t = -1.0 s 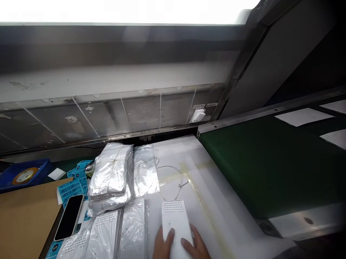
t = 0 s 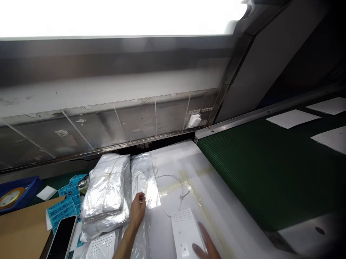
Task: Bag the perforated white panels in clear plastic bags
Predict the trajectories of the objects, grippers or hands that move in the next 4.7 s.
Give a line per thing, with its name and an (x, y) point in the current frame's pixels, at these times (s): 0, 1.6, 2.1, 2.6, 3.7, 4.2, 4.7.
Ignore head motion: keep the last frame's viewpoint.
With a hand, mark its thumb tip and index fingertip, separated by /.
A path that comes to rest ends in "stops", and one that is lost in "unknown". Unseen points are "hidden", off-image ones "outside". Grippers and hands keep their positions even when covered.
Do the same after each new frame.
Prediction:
perforated white panel stack: (187, 235) outside outside outside hidden outside outside
clear plastic bag: (144, 189) outside (192, 245) (182, 256) outside outside outside
left hand: (144, 197)/(145, 196) outside outside/(172, 250) outside/(165, 257) unknown
right hand: (196, 238)/(199, 222) outside unknown

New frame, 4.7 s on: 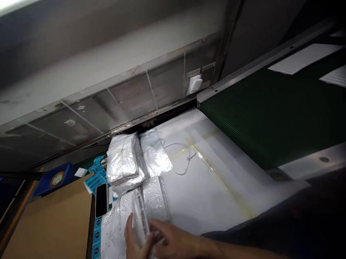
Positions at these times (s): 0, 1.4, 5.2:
perforated white panel stack: (141, 219) (139, 197) hidden
clear plastic bag: (141, 218) (139, 197) hidden
left hand: (147, 227)/(131, 215) (144, 214)/(125, 204) unknown
right hand: (159, 252)/(147, 224) (172, 213)/(167, 212) (284, 58)/(285, 57)

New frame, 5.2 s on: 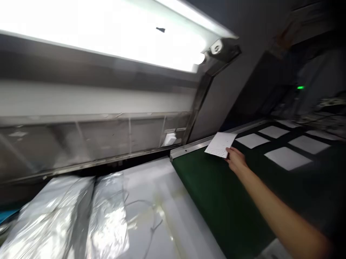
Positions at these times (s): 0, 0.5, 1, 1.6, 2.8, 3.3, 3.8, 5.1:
perforated white panel stack: (221, 145) outside outside outside hidden hidden outside outside
clear plastic bag: (108, 216) (108, 216) (108, 216) (108, 216) (109, 211) (110, 211) (110, 214) outside
right hand: (228, 147)/(228, 146) outside outside outside unknown

